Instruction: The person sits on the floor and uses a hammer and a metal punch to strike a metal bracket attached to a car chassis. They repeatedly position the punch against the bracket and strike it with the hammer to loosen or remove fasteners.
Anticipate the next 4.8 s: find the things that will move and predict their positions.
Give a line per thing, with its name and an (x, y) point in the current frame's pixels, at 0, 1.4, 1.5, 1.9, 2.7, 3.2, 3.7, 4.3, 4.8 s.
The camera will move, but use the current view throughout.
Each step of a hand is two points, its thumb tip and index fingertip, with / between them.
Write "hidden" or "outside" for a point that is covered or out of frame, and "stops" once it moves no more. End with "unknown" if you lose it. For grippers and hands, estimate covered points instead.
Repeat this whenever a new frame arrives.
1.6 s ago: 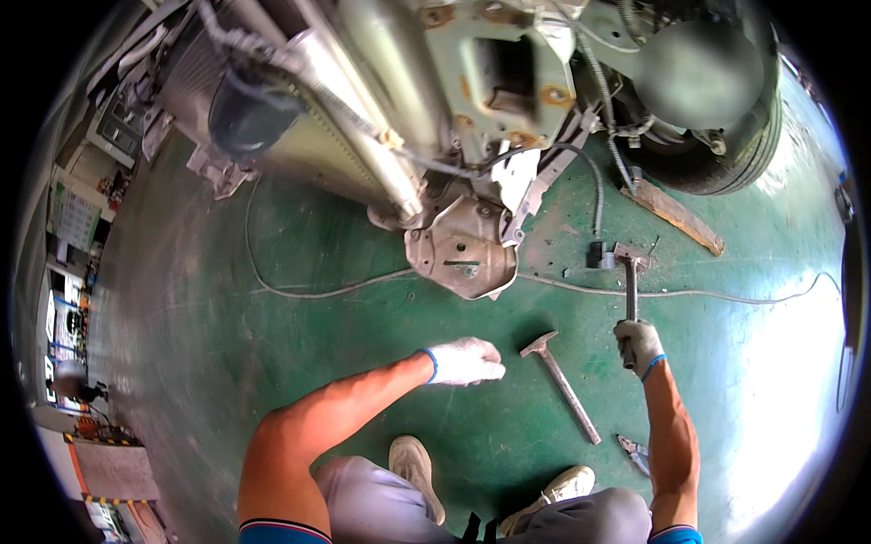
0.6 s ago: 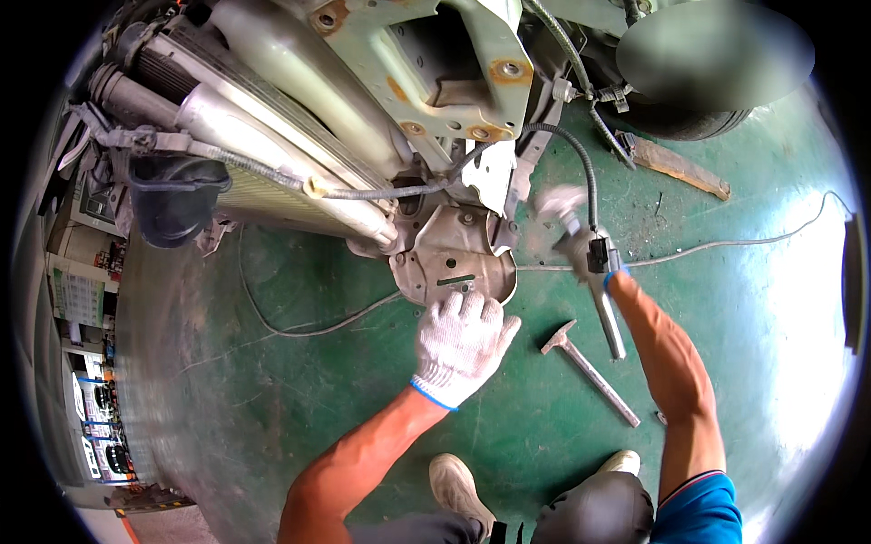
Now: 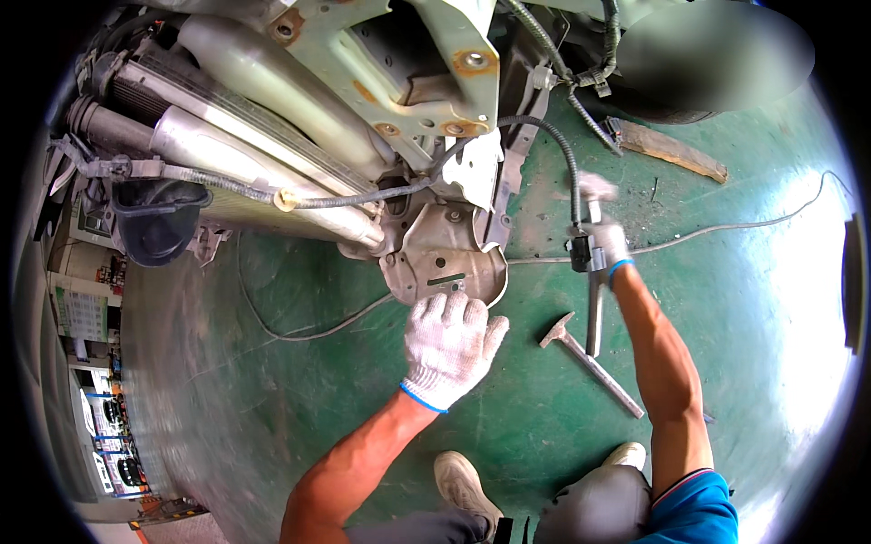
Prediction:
small sledgehammer with block head: (595, 245) (516, 299) (546, 313) (544, 289) (470, 406) (471, 363) (489, 356) (496, 359) (494, 364)
chisel-peen hammer with tapered head: (591, 363) (591, 363) (591, 363) (591, 363) (591, 363) (598, 376) (606, 296) (536, 267) hidden
stamped metal bracket: (444, 261) (426, 282) (432, 276) (429, 281) (419, 291) stops
left hand: (491, 326)/(472, 316) (466, 350)/(450, 335) (470, 351)/(455, 335) (469, 351)/(459, 323) (476, 378)/(476, 385) (492, 356)/(489, 361) (513, 330)/(509, 344) stops
right hand: (557, 242)/(563, 246) (514, 311)/(516, 301) (531, 324)/(533, 315) (520, 297)/(529, 296) (588, 384)/(594, 350) (610, 401)/(616, 395) (621, 350)/(627, 353) (575, 312)/(599, 300) (715, 315)/(692, 252)

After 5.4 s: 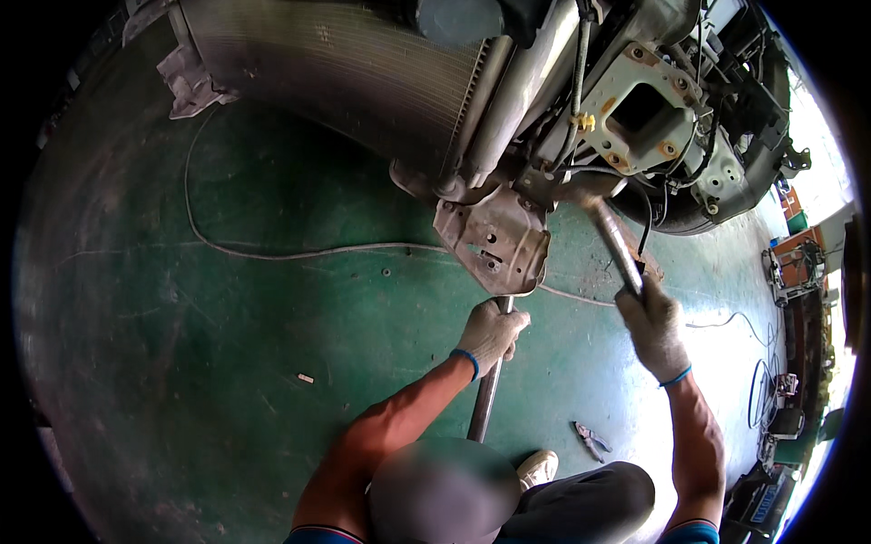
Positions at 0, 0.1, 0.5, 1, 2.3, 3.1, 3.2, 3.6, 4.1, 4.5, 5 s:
small sledgehammer with block head: (498, 337) (499, 337) (486, 346) (505, 334) (510, 334) (510, 328) (523, 330) (510, 340) (497, 353) (507, 341) (484, 363)
chisel-peen hammer with tapered head: (619, 248) (679, 219) (602, 280) (593, 268) (605, 283) (587, 261) (593, 264) (613, 243) (603, 286) (626, 254) (585, 303)
left hand: (526, 314)/(517, 322) (530, 313)/(521, 321) (516, 347)/(507, 356) (533, 304)/(526, 319) (536, 305)/(529, 313) (540, 299)/(529, 311) (547, 298)/(538, 310) (544, 299)/(534, 312) (528, 349)/(520, 366) (532, 309)/(527, 321) (506, 344)/(501, 354)
right hand: (624, 295)/(629, 296) (669, 289)/(663, 288) (601, 314)/(610, 313) (595, 311)/(607, 319) (597, 312)/(607, 317) (592, 298)/(596, 298) (592, 299)/(600, 303) (624, 287)/(641, 287) (594, 313)/(602, 316) (619, 290)/(625, 296) (574, 321)/(587, 315)

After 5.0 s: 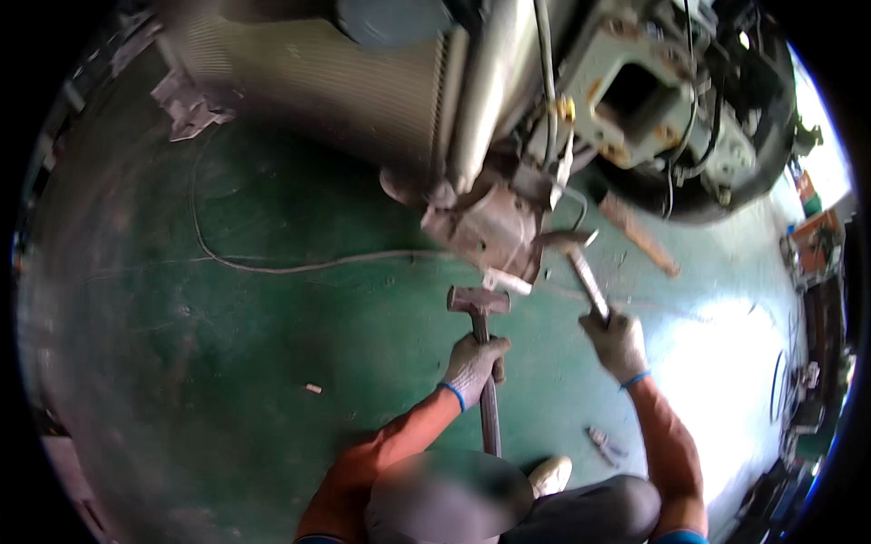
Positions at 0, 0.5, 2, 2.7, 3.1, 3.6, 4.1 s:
small sledgehammer with block head: (483, 351) (470, 323) (433, 309) (452, 308) (454, 324) (443, 330) (435, 361)
chisel-peen hammer with tapered head: (589, 283) (580, 239) (549, 220) (663, 220) (589, 230) (581, 232) (565, 228)
left hand: (506, 330)/(502, 340) (494, 311)/(490, 318) (463, 301)/(456, 315) (478, 305)/(475, 312) (479, 318)/(476, 324) (465, 325)/(460, 329) (451, 347)/(446, 354)
right hand: (578, 303)/(593, 295) (581, 284)/(591, 291) (565, 265)/(583, 266) (624, 266)/(626, 259) (594, 278)/(604, 282) (582, 278)/(596, 287) (574, 276)/(586, 279)

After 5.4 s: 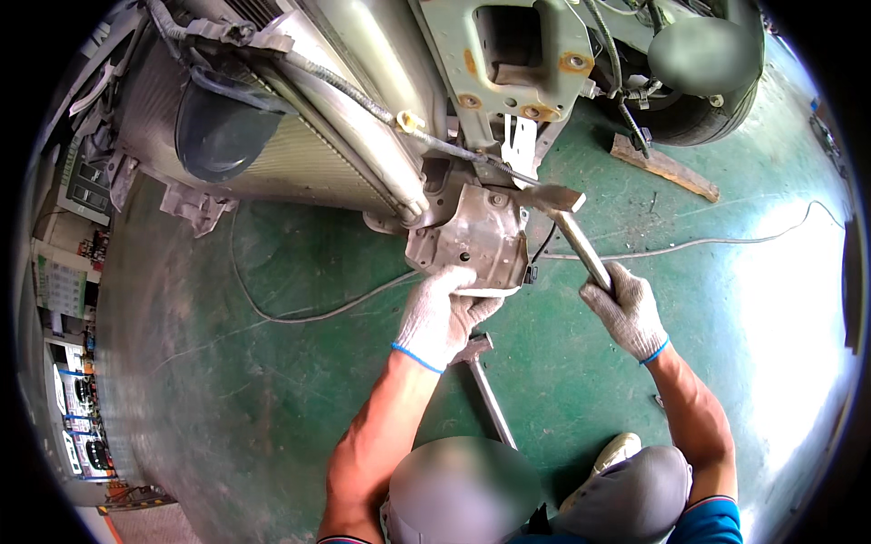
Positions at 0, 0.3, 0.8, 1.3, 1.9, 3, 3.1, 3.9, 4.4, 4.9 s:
small sledgehammer with block head: (485, 386) (485, 386) (485, 386) (487, 387) (481, 353) (511, 349) stops
chisel-peen hammer with tapered head: (582, 248) (596, 274) (616, 285) (610, 294) (646, 275) (628, 297) (571, 316) (583, 299) (596, 277) (632, 271)
left hand: (464, 269)/(478, 260) (467, 311)/(464, 274) (461, 310)/(469, 273) (499, 387)/(479, 387) (500, 327)/(500, 332) (532, 334)/(533, 340) (533, 341)/(534, 348) (541, 343)/(537, 349) (537, 343)/(535, 349) (532, 347)/(532, 352)
right hand: (584, 292)/(599, 290) (595, 317)/(606, 321) (616, 328)/(622, 335) (607, 337)/(615, 341) (626, 329)/(629, 329) (608, 341)/(613, 321) (591, 340)/(603, 329) (588, 342)/(605, 338) (606, 326)/(616, 312) (605, 330)/(615, 326)

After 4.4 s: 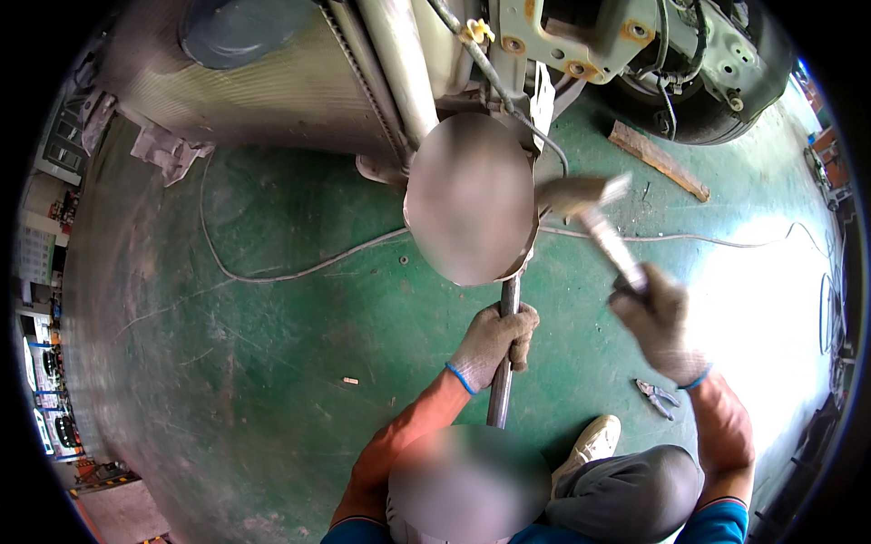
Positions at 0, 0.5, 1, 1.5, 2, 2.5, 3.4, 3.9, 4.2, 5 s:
small sledgehammer with block head: (508, 324) (503, 324) (462, 324) (453, 317) (452, 327) (432, 303) (435, 304) (428, 302) (425, 304) (405, 305)
chisel-peen hammer with tapered head: (614, 248) (645, 247) (564, 260) (548, 256) (572, 253) (559, 223) (691, 213) (513, 257) (492, 273) (502, 237)
left hand: (535, 314)/(531, 320) (526, 318)/(524, 325) (491, 304)/(488, 310) (480, 296)/(480, 305) (474, 312)/(474, 323) (464, 285)/(465, 294) (467, 288)/(471, 294) (459, 287)/(461, 293) (458, 289)/(458, 293) (436, 297)/(424, 313)
right hand: (623, 298)/(629, 286) (614, 304)/(622, 302) (577, 307)/(588, 301) (573, 298)/(580, 285) (571, 308)/(587, 303) (562, 284)/(564, 282) (576, 257)/(581, 249) (497, 301)/(504, 306) (496, 299)/(500, 320) (481, 290)/(487, 269)

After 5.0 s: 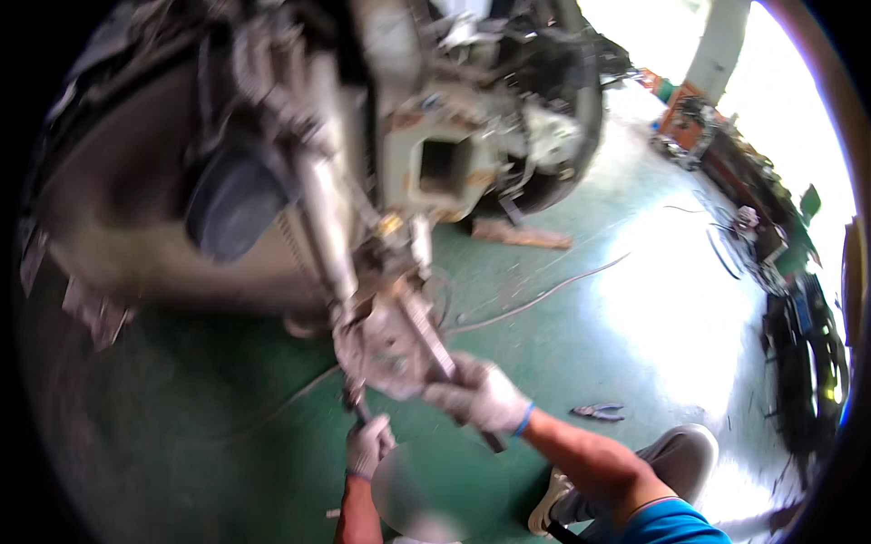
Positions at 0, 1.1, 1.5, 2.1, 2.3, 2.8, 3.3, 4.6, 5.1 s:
small sledgehammer with block head: (367, 428) (400, 471) (412, 473) (384, 430) (390, 421) (401, 422) (407, 425) (407, 430) (399, 430)
chisel-peen hammer with tapered head: (435, 351) (467, 407) (499, 417) (465, 337) (455, 348) (445, 372) (445, 421) (463, 331) (475, 348)
left hand: (387, 416)/(383, 432) (409, 458)/(413, 472) (415, 453)/(416, 461) (389, 411)/(391, 422) (398, 400)/(399, 409) (408, 401)/(411, 407) (416, 408)/(419, 414) (418, 412)/(418, 415) (408, 416)/(411, 421)
right hand: (434, 391)/(431, 377) (475, 424)/(470, 411) (509, 428)/(510, 411) (487, 371)/(488, 373) (468, 371)/(480, 379) (457, 394)/(472, 399) (474, 417)/(475, 416) (460, 358)/(469, 375) (481, 373)/(491, 381)

